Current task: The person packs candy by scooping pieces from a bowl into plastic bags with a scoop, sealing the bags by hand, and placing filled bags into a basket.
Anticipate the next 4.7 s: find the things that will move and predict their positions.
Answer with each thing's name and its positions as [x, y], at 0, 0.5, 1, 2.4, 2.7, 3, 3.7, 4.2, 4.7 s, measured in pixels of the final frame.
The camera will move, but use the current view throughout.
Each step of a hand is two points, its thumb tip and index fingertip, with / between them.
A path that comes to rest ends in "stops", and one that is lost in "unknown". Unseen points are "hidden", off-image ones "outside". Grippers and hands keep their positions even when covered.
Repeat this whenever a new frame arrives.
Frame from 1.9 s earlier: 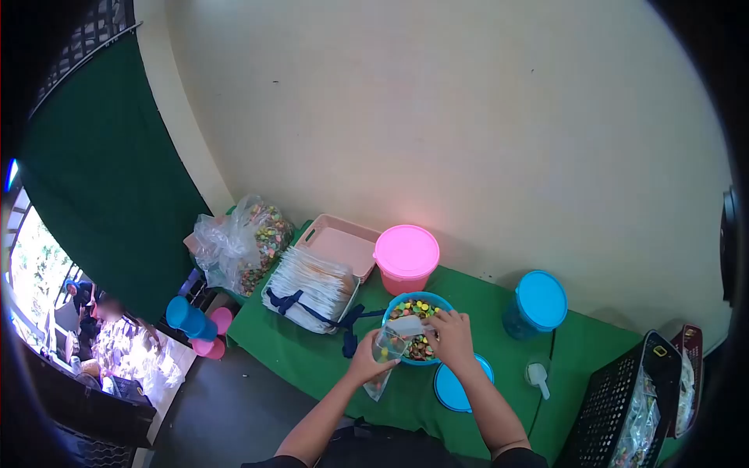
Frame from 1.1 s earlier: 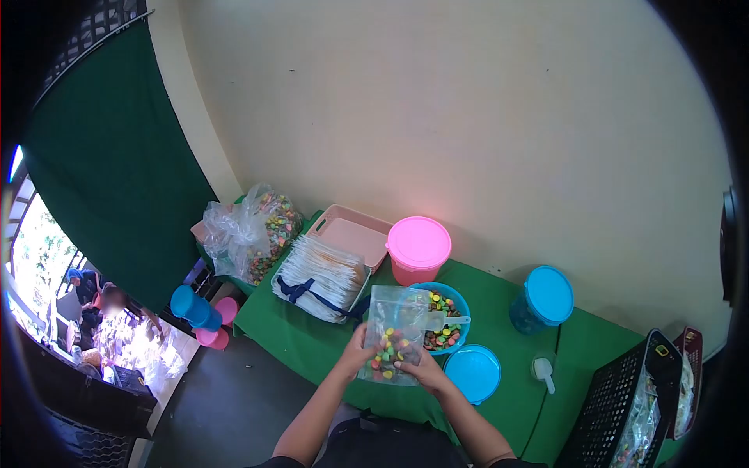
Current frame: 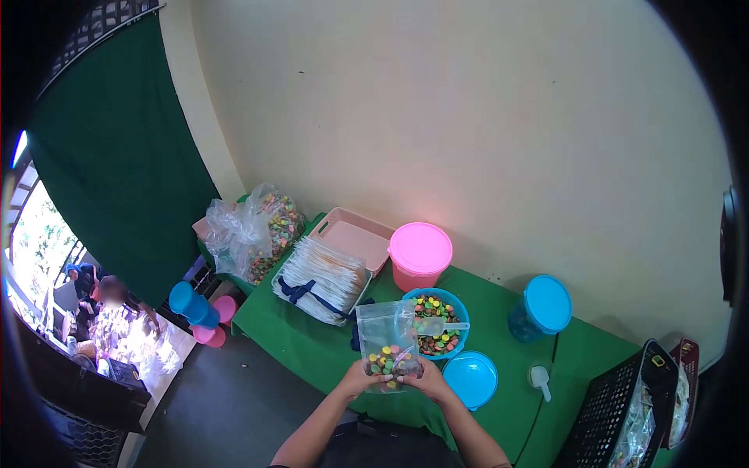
clear zip bag of candy: [389, 346] [397, 359] [396, 373] [396, 366] [395, 366] [396, 367] [396, 363] [398, 361] [398, 355]
left hand: [390, 379]/[388, 363] [393, 387]/[392, 372] [387, 370]/[386, 364] [390, 362]/[388, 360] [393, 362]/[390, 360] [392, 361]/[390, 360] [393, 359]/[392, 359] [388, 349]/[386, 350] [382, 340]/[380, 342]
right hand: [399, 380]/[402, 359] [402, 373]/[403, 358] [402, 368]/[403, 361] [400, 364]/[402, 360] [399, 363]/[400, 359] [402, 362]/[402, 360] [400, 361]/[401, 358] [411, 354]/[411, 351] [420, 347]/[416, 345]

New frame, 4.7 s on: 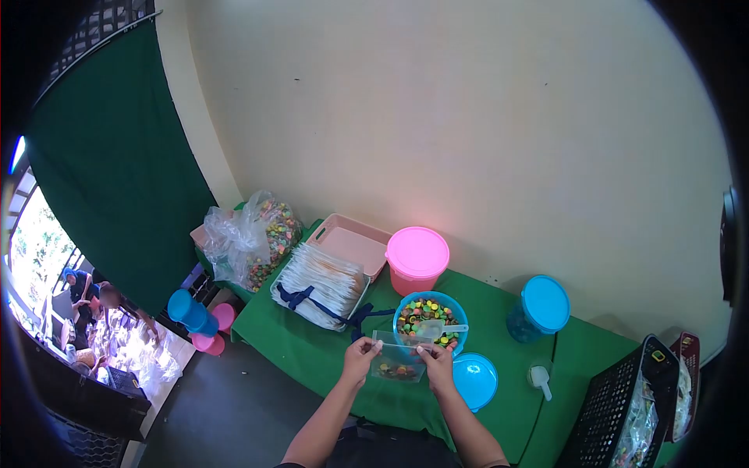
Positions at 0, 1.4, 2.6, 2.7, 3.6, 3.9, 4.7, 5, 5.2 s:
clear zip bag of candy: [398, 358] [399, 340] [402, 353] [401, 352] [403, 353] [401, 351] [409, 338] [383, 356] [378, 345]
left hand: [381, 344]/[379, 346] [382, 332]/[390, 331] [398, 347]/[394, 346] [396, 344]/[393, 343] [401, 347]/[399, 347] [393, 345]/[392, 345] [350, 337]/[359, 336] [366, 353]/[378, 349] [371, 367]/[373, 354]
right hand: [419, 349]/[416, 348] [425, 338]/[427, 329] [413, 348]/[413, 342] [415, 347]/[412, 343] [409, 348]/[410, 345] [411, 346]/[409, 345] [422, 346]/[422, 338] [397, 369]/[396, 359] [391, 371]/[393, 362]

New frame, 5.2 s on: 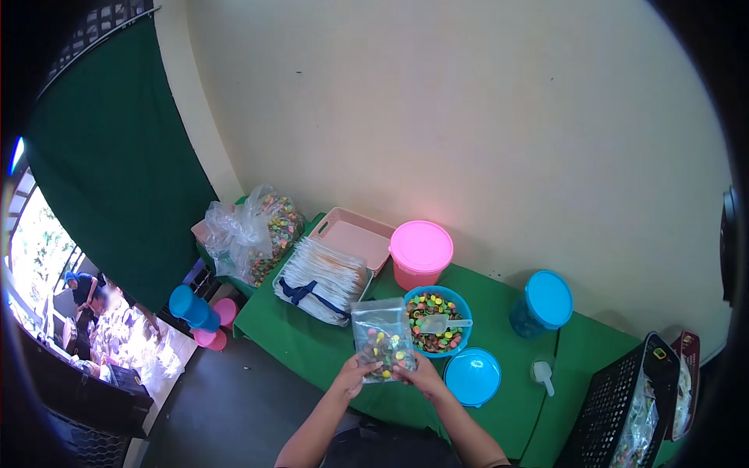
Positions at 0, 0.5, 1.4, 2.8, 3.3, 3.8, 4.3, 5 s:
clear zip bag of candy: [383, 340] [368, 376] [360, 373] [624, 451] outside outside hidden hidden
left hand: [376, 362]/[377, 349] [342, 362]/[364, 365] [362, 376]/[363, 371] [557, 412]/[552, 420] [541, 402]/[536, 408] [492, 394]/[493, 397] [322, 333]/[321, 317] [312, 309]/[313, 307]
right hand: [396, 366]/[398, 357] [381, 380]/[380, 376] [372, 395]/[376, 389] outside/[621, 457] outside outside [570, 359]/[574, 350] [432, 355]/[439, 346]

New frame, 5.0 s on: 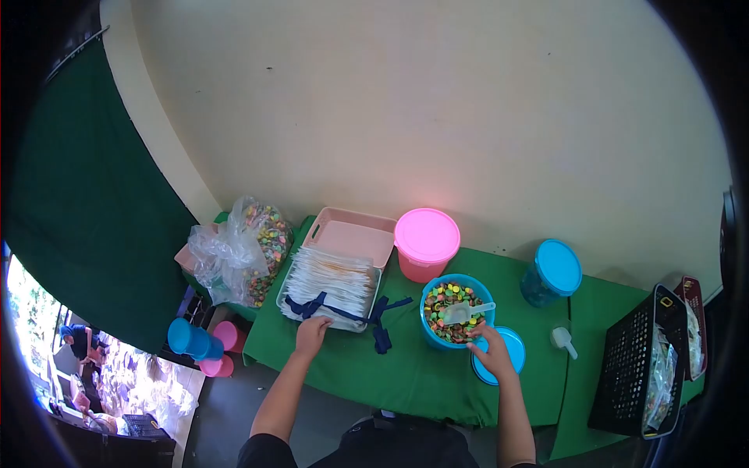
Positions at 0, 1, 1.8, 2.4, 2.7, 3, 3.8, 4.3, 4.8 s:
clear zip bag of candy: [324, 323] [400, 332] [398, 370] [399, 385] [403, 379] [400, 385] [413, 383] [401, 368] [421, 365]
clear plastic scoop: [463, 312] [463, 312] [463, 312] [463, 312] [463, 312] [463, 312] [463, 312] [459, 314] [459, 294]
left hand: [330, 324]/[330, 322] [376, 350]/[336, 316] [409, 382]/[391, 323] [384, 400]/[409, 372] [372, 397]/[403, 383] [377, 381]/[396, 357] [415, 389]/[426, 358] [414, 370]/[401, 339] [432, 359]/[419, 333]
right hand: [469, 348]/[473, 337] [424, 331]/[421, 332] [417, 354]/[430, 352] [428, 366]/[435, 362] [436, 363]/[444, 362] [426, 380]/[433, 375] [439, 377]/[438, 365] [477, 312]/[478, 304] [476, 299]/[471, 294]

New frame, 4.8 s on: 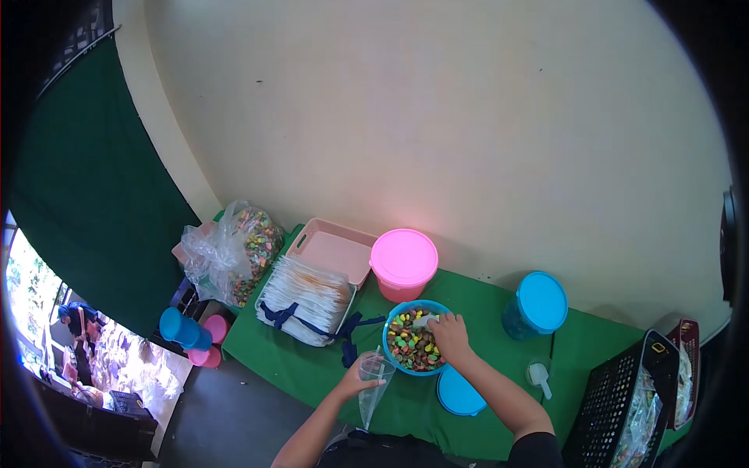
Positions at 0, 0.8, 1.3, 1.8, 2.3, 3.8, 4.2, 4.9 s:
clear zip bag of candy: [372, 387] [378, 384] [377, 383] [374, 382] [377, 376] [390, 361] [380, 368] [378, 367]
clear plastic scoop: [426, 322] [417, 343] [416, 341] [413, 340] [425, 328] [441, 330] [433, 340] [422, 341]
left hand: [383, 384]/[377, 356] [382, 374]/[381, 352] [378, 374]/[379, 353] [379, 375]/[378, 352] [397, 376]/[379, 343] [408, 370]/[386, 336] [397, 374]/[373, 342] [395, 374]/[371, 342]
right hand: [439, 330]/[435, 324] [423, 346]/[428, 344] [421, 346]/[427, 343] [420, 344]/[428, 338] [441, 334]/[444, 331] [454, 334]/[455, 327] [443, 342]/[443, 338] [430, 345]/[433, 339]

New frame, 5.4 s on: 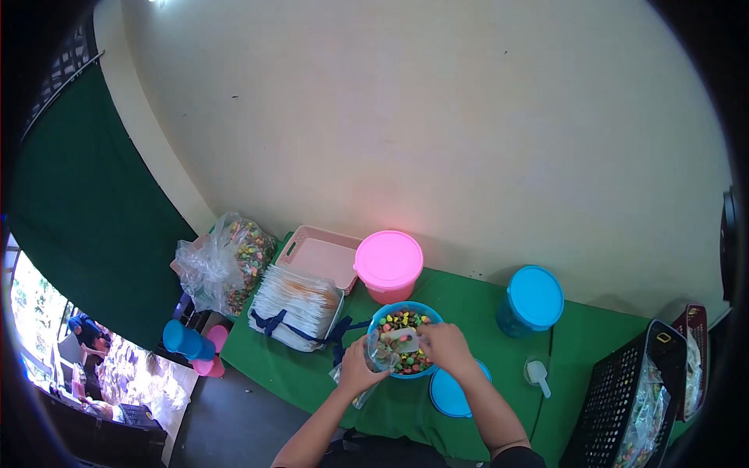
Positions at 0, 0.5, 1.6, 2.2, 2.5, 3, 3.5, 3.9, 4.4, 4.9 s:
clear zip bag of candy: [372, 363] [372, 367] [376, 366] [378, 372] [378, 377] [382, 382] [381, 399] [378, 394] stops
clear plastic scoop: [404, 339] [415, 327] [409, 350] stops
left hand: [391, 372]/[367, 337] [389, 370]/[361, 337] [371, 388]/[366, 380] [369, 382]/[366, 375] [373, 387]/[372, 376] [377, 391]/[373, 379] [376, 387]/[376, 380] stops
right hand: [422, 343]/[423, 335] [430, 338]/[432, 327] [380, 380]/[381, 368] [380, 380]/[379, 370] [383, 384]/[382, 373] [388, 381]/[388, 370] [389, 384]/[388, 377] [396, 380]/[390, 379] [399, 379]/[394, 379] [398, 384]/[397, 381]

